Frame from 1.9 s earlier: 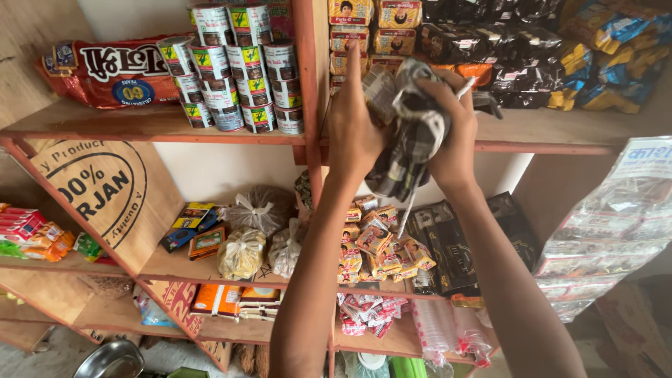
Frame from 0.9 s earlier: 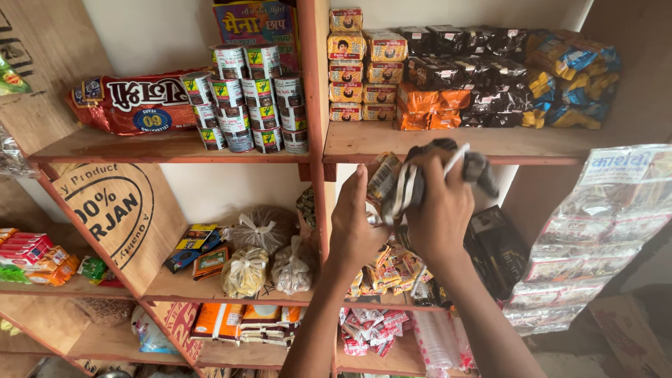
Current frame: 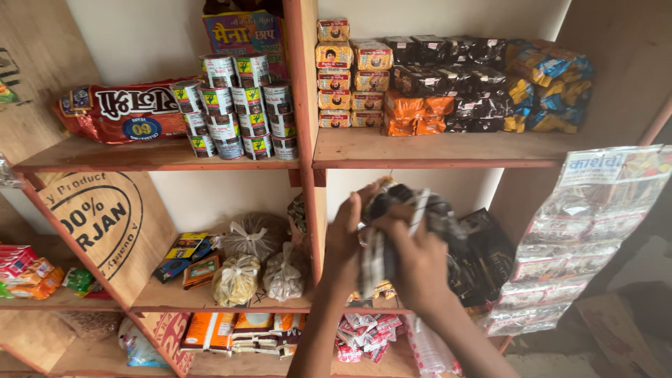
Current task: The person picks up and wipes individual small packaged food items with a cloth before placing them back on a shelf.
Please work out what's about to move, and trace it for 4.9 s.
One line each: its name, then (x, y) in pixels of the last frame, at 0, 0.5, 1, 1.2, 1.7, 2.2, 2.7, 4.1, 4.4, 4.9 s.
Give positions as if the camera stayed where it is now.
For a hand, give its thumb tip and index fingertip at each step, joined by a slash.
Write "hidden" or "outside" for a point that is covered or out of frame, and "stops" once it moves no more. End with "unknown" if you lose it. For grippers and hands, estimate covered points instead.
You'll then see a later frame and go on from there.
dark plaid cloth: (404, 226) (403, 234) (435, 242) (427, 253) (412, 261) (448, 254) (454, 262) (438, 289) (434, 309) (414, 294)
yellow Parle-G biscuit packet: (376, 192) (374, 198) (377, 237) (376, 234) (374, 257) (398, 258) (412, 251) (407, 260) (400, 283) (388, 261)
left hand: (395, 226)/(345, 188) (353, 211)/(356, 188) (396, 260)/(373, 224) (392, 263)/(366, 225) (393, 278)/(374, 216) (395, 253)/(378, 220) (430, 277)/(403, 232) (422, 282)/(397, 246) (417, 300)/(390, 276) (387, 271)/(386, 259)
right hand: (373, 233)/(384, 216) (376, 245)/(375, 230) (428, 196)/(424, 196) (415, 205)/(410, 203) (404, 212)/(401, 219) (440, 228)/(433, 231) (465, 235)/(460, 235) (460, 260)/(443, 257) (435, 288)/(433, 283) (404, 269)/(417, 277)

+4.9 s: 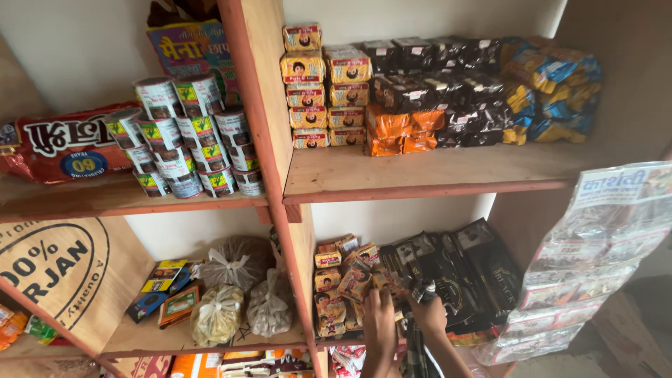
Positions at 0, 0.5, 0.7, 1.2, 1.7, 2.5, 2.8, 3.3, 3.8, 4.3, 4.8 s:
dark plaid cloth: (418, 320) (427, 322) (429, 304) (413, 195) (376, 167) (369, 170) (372, 194) (376, 219) (393, 250) (410, 309) (417, 325)
yellow Parle-G biscuit packet: (386, 290) (393, 287) (394, 289) (399, 295) (399, 295) (399, 295) (399, 295) (399, 295) hidden hidden hidden
yellow Parle-G biscuit packet: (348, 65) (348, 65) (348, 65) (348, 65) (358, 57) (338, 138) (326, 190) (338, 202) (326, 229) (329, 263) (336, 278)
left hand: (385, 301)/(384, 287) (384, 303)/(386, 279) (404, 289)/(403, 266) (355, 154)/(359, 134) (368, 65)/(343, 46) (321, 150)/(328, 95) (338, 206)/(322, 136) (352, 228)/(334, 188) (341, 261)/(328, 231) (347, 291)/(317, 239) (350, 297)/(323, 256)
right hand: (405, 294)/(420, 300) (416, 293)/(425, 297) (415, 283)/(413, 278) (412, 167)/(406, 148) (364, 164)/(370, 137) (346, 201)/(332, 172) (363, 191)/(352, 156) (360, 212)/(362, 185) (367, 235)/(377, 211) (374, 317)/(383, 280) (388, 334)/(387, 301)

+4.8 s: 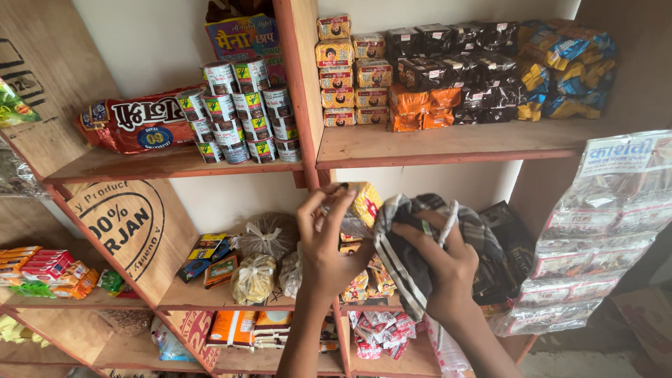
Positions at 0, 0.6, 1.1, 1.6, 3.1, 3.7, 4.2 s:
dark plaid cloth: (420, 242) (416, 247) (411, 231) (410, 247) (437, 263) (403, 255) (420, 243)
yellow Parle-G biscuit packet: (359, 208) (363, 231) (361, 214) (353, 222) (383, 240) (357, 224) (388, 252)
left hand: (369, 231)/(349, 190) (379, 255)/(350, 194) (368, 243)/(347, 193) (379, 239)/(345, 205) (345, 233)/(371, 218) (352, 222)/(371, 209) (375, 232)/(386, 218)
right hand: (398, 252)/(397, 223) (396, 256)/(398, 222) (393, 237)/(400, 200) (387, 267)/(382, 228) (421, 240)/(418, 223) (393, 272)/(378, 244) (407, 260)/(409, 225)

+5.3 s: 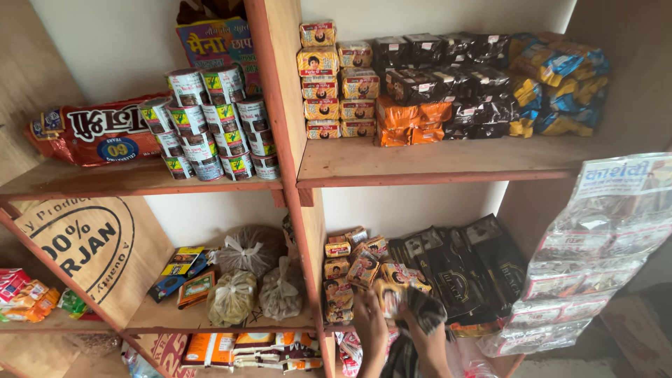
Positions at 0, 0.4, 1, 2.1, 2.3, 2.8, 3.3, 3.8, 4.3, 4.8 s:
dark plaid cloth: (416, 323) (391, 301) (397, 255) (379, 134) (380, 134) (378, 135) (351, 183) (379, 197) (428, 192) (425, 248)
yellow Parle-G biscuit packet: (387, 297) (358, 271) hidden hidden hidden hidden hidden hidden hidden hidden
yellow Parle-G biscuit packet: (317, 61) (317, 61) (317, 61) (334, 69) (334, 69) (347, 96) (344, 133) (326, 208) (353, 216) (359, 232)
left hand: (370, 292)/(375, 301) (358, 265)/(354, 271) (367, 235)/(367, 216) (335, 84)/(323, 48) (344, 91)/(306, 44) (355, 106)/(325, 75) (322, 158)/(313, 126) (354, 219)/(329, 177) (368, 235)/(330, 184) (379, 251)/(342, 206)
right hand: (404, 308)/(410, 301) (371, 272)/(390, 278) (381, 247)/(379, 226) (378, 117)/(408, 78) (379, 118)/(406, 80) (376, 132)/(390, 91) (359, 205)/(342, 183) (391, 223)/(371, 198) (412, 227)/(403, 191) (405, 257)/(408, 208)

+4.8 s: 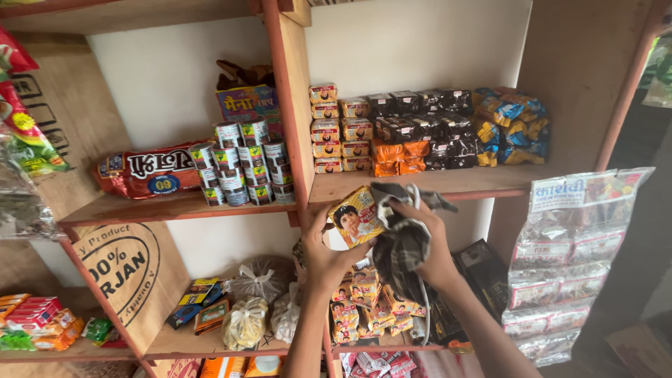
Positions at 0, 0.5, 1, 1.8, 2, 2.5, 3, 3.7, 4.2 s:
dark plaid cloth: (404, 231) (386, 225) (386, 215) (403, 203) (397, 224) (411, 235) (378, 221) (397, 272) (388, 322)
yellow Parle-G biscuit packet: (356, 217) (343, 208) (337, 208) (361, 199) (352, 194) (370, 208) (339, 187) (370, 240) (354, 287)
left hand: (372, 236)/(344, 203) (358, 218)/(338, 202) (338, 210)/(330, 195) (376, 214)/(367, 195) (353, 201)/(360, 191) (378, 215)/(345, 180) (316, 199)/(360, 208) (350, 246)/(348, 238) (356, 296)/(346, 286)
right hand: (390, 240)/(390, 203) (375, 252)/(374, 219) (382, 237)/(369, 212) (389, 227)/(396, 183) (382, 243)/(384, 206) (390, 224)/(387, 190) (354, 253)/(355, 217) (383, 259)/(388, 244) (380, 299)/(388, 298)

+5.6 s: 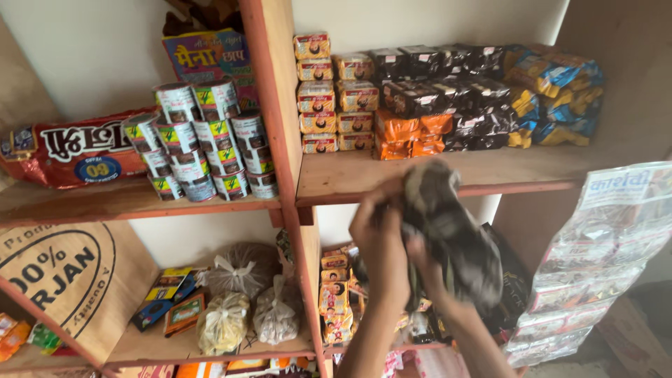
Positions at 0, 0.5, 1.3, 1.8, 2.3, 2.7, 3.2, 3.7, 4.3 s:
dark plaid cloth: (446, 231) (438, 176) (441, 158) (402, 186) (414, 205) (424, 217) (424, 290) (414, 282) (446, 264)
yellow Parle-G biscuit packet: (358, 97) (371, 104) (373, 143) (364, 186) (359, 195) (360, 227) (365, 265) (376, 294) (405, 280)
left hand: (396, 200)/(402, 186) (384, 103)/(360, 89) (388, 167)/(344, 120) (392, 211)/(344, 152) (390, 223)/(334, 169) (379, 268)/(325, 203) (377, 305)/(343, 242) (398, 287)/(363, 233) (414, 306)/(376, 237)
right hand: (415, 239)/(430, 196) (437, 163)/(450, 144) (444, 154)/(467, 120) (408, 217)/(393, 183) (414, 230)/(398, 206) (408, 248)/(400, 218) (433, 278)/(421, 256) (409, 291)/(406, 254) (457, 252)/(449, 241)

